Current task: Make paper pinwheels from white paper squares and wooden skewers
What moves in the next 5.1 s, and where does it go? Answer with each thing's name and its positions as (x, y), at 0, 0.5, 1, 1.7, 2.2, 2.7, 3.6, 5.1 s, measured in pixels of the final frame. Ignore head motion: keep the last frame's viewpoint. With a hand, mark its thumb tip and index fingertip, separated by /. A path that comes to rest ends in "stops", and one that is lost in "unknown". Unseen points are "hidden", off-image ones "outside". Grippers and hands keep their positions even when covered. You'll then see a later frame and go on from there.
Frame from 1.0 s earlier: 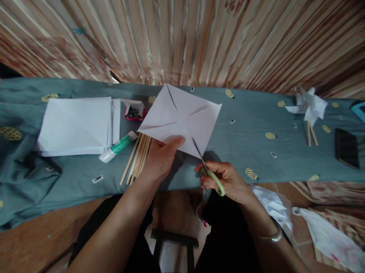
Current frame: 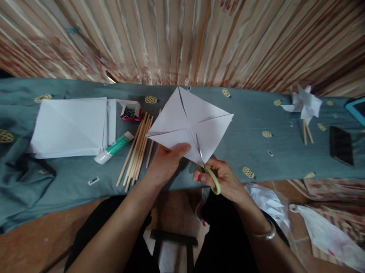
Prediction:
white paper square with diagonal cuts: (190, 125) (190, 125) (189, 124) (189, 124) (188, 123) (188, 125) (187, 125) (191, 138)
scissors with light green handles: (205, 167) (205, 167) (205, 166) (204, 165) (204, 165) (204, 165) (209, 170) (245, 149)
left hand: (192, 147)/(186, 141) (193, 147)/(187, 141) (192, 146)/(186, 140) (191, 146)/(185, 139) (192, 146)/(184, 139) (192, 147)/(186, 140) (191, 144)/(186, 134) (181, 142)/(167, 116)
right hand: (196, 177)/(198, 178) (197, 178)/(192, 171) (197, 177)/(193, 172) (194, 183)/(195, 172) (194, 181)/(196, 172) (194, 181)/(196, 172) (203, 186)/(201, 178) (245, 155)/(252, 146)

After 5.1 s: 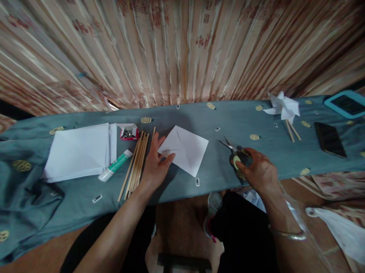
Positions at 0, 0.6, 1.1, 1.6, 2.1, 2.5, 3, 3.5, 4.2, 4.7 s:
scissors with light green handles: (236, 153) (225, 149) (226, 152) (229, 153) stops
green and white glue stick: (116, 165) (116, 165) (118, 165) (122, 151) (190, 157) (204, 140) (196, 138) (198, 136) (193, 138) (191, 138)
left hand: (174, 153)/(160, 133) (160, 161)/(166, 148) (114, 174)/(116, 163) (120, 165)/(117, 152) (189, 168)/(189, 156) (181, 160)/(179, 146) (167, 169)/(173, 159) (177, 166)/(185, 158) (184, 165)/(187, 157) (185, 165)/(188, 158)
right hand: (237, 160)/(242, 150) (227, 155)/(232, 147) (226, 157)/(231, 149) (230, 160)/(232, 151) (188, 165)/(185, 155) (203, 136)/(198, 142) (194, 137)/(193, 139) (192, 138)/(195, 137) unknown

